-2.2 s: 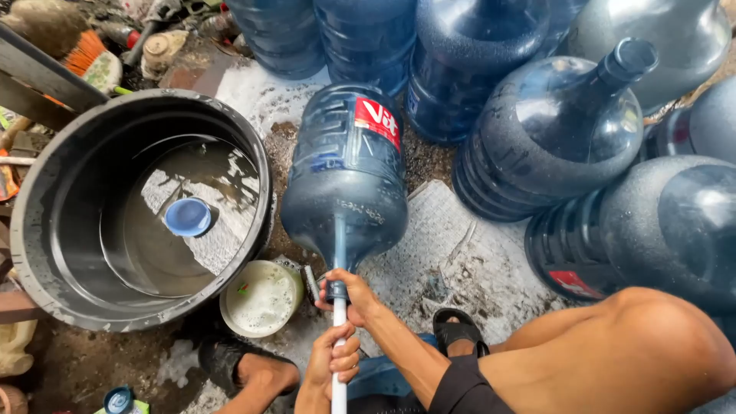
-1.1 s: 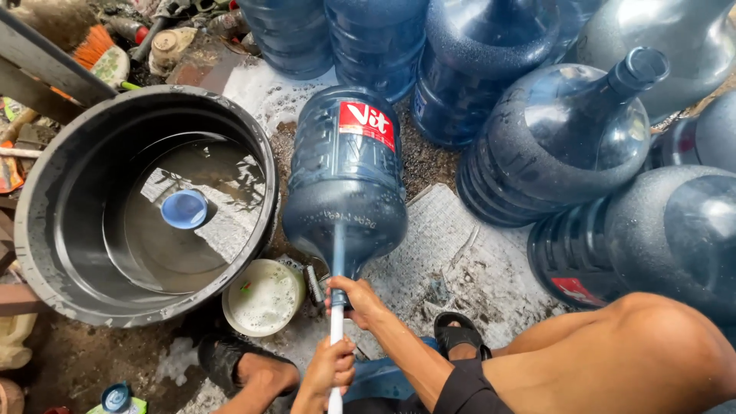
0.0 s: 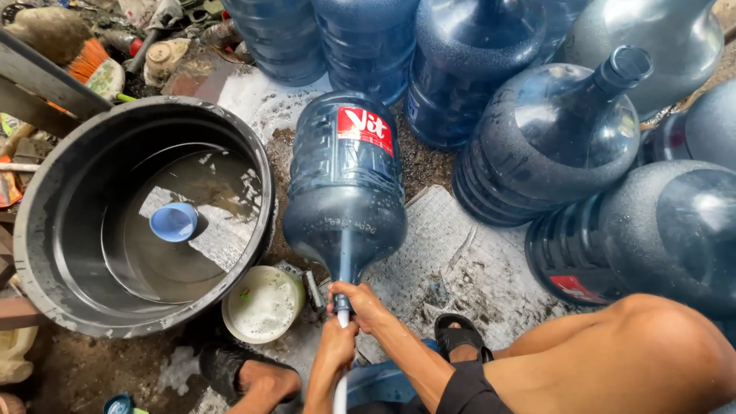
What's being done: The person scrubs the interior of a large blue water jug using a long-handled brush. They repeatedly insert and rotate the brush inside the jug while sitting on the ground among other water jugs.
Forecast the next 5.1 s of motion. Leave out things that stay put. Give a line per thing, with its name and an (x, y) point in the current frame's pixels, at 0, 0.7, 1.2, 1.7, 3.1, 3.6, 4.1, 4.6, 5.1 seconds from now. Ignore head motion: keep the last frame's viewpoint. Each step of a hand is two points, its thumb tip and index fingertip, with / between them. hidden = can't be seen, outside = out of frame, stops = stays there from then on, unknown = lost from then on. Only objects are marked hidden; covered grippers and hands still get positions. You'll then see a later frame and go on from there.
left hand: (354, 326)/(354, 332) (345, 350)/(352, 371) (340, 359)/(349, 390) (340, 353)/(350, 386) (356, 371)/(346, 376) (355, 343)/(353, 355) (355, 352)/(352, 362) (365, 382)/(360, 387) (361, 350)/(360, 353)

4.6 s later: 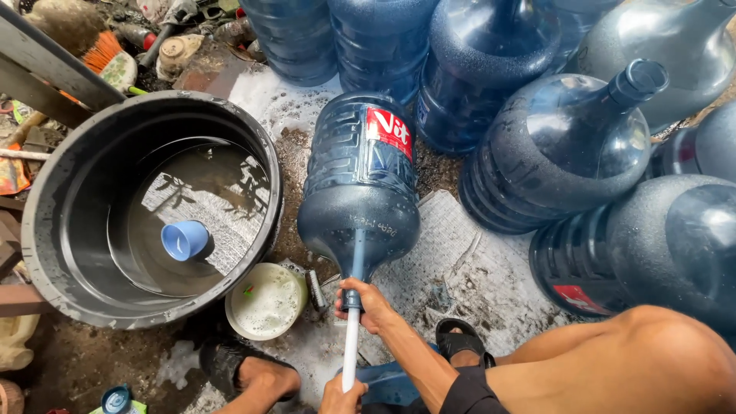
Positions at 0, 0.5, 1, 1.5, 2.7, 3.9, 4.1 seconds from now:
left hand: (365, 386)/(359, 390) (362, 353)/(361, 356) (353, 351)/(341, 353) (351, 363)/(347, 364) (353, 357)/(347, 359) (361, 343)/(353, 345) (363, 373)/(352, 372)

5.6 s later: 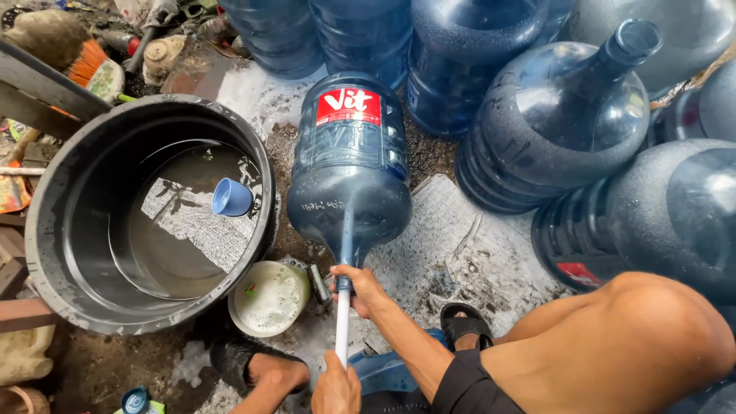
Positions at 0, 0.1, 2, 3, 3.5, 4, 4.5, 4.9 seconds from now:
large blue water jug: (350, 169) (350, 169) (360, 161) (363, 159) (341, 163) (345, 167) stops
left hand: (350, 366)/(336, 367) (354, 353)/(343, 360) (350, 346)/(355, 365) (351, 344)/(347, 365) (343, 341)/(354, 370) (343, 342)/(344, 360) (345, 358)/(341, 380) (347, 342)/(349, 361)

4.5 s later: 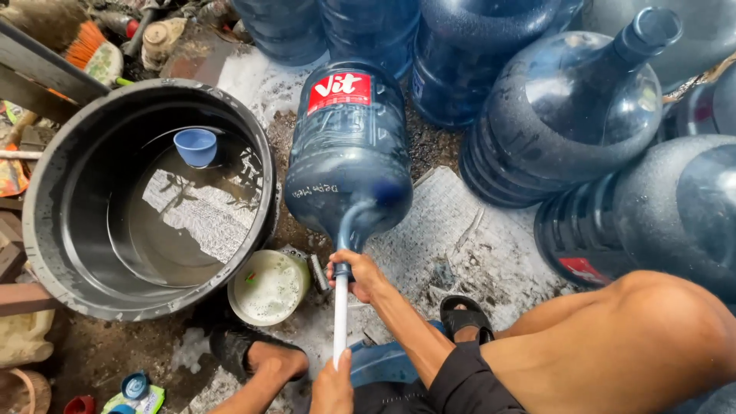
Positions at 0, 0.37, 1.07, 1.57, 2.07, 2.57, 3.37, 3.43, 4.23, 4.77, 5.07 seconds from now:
left hand: (344, 349)/(340, 371) (346, 334)/(348, 352) (345, 327)/(354, 351) (342, 320)/(351, 347) (350, 316)/(354, 340) (360, 325)/(353, 328) (362, 343)/(357, 345) (360, 348)/(358, 351) (356, 337)/(346, 344) (358, 330)/(354, 335) (362, 326)/(352, 323)
right hand: (330, 256)/(331, 257) (327, 264)/(329, 269) (327, 263)/(329, 270) (328, 263)/(330, 270) (329, 268)/(329, 273) (324, 264)/(326, 272) (340, 260)/(331, 265) (338, 266)/(330, 261) (330, 255)/(332, 262) (335, 265)/(335, 263) (327, 266)/(327, 269)

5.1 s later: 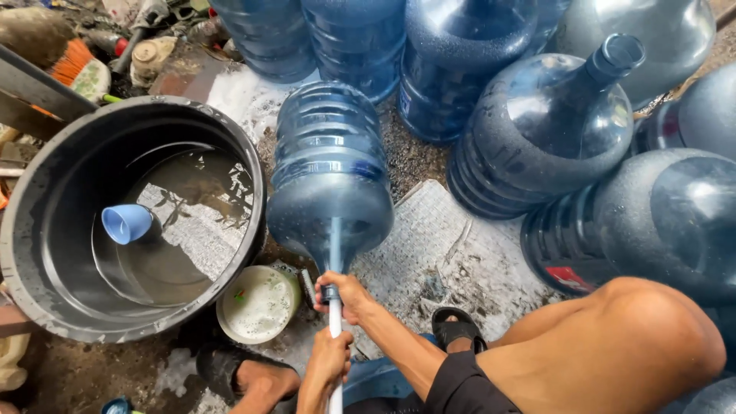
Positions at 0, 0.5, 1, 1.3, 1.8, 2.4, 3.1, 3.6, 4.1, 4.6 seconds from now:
large blue water jug: (330, 176) (329, 171) (325, 166) (328, 166) (332, 170) (339, 171) (331, 174) (333, 171) (329, 173) (336, 205)
long white-handled brush: (335, 317) (334, 316) (327, 317) (329, 316) (329, 321) (341, 318) (339, 316) (335, 315) (329, 318) (80, 397)
left hand: (353, 340)/(344, 337) (353, 335)/(345, 335) (344, 373)/(337, 376) (347, 369)/(344, 374) (350, 370)/(335, 374) (337, 303)/(347, 323) (349, 315)/(345, 329) (346, 320)/(346, 330) (339, 323)/(340, 330) (219, 297)/(206, 295)
right hand: (318, 280)/(318, 283) (318, 277)/(318, 281) (312, 270)/(315, 276) (314, 269)/(316, 275) (315, 264)/(316, 268) (328, 268)/(327, 270) (322, 277)/(325, 281) (322, 275)/(323, 277) (318, 275)/(319, 278) (279, 208)/(265, 228)

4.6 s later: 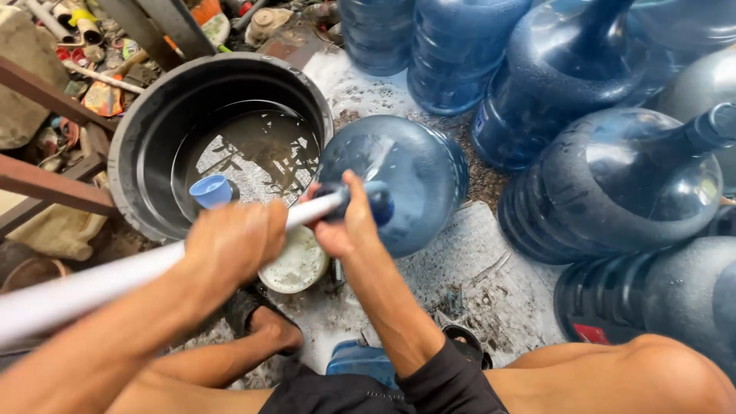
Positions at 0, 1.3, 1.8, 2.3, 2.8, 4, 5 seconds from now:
large blue water jug: (393, 184) (330, 220) (332, 214) (367, 212) (370, 202) (387, 198) (400, 205)
long white-handled brush: (161, 260) (385, 125) (391, 125) (393, 118) (387, 101) (424, 116) (411, 107)
left hand: (280, 224)/(270, 219) (325, 168)/(315, 157) (338, 186)/(330, 172) (416, 175)/(405, 150) (408, 165)/(388, 151) (425, 174)/(408, 156) (433, 176)/(408, 153)
right hand: (344, 171)/(328, 185) (367, 88)/(395, 118) (373, 86)/(393, 114) (361, 95)/(384, 134) (366, 82)/(380, 119) (392, 88)/(409, 125) (378, 83)/(401, 118)

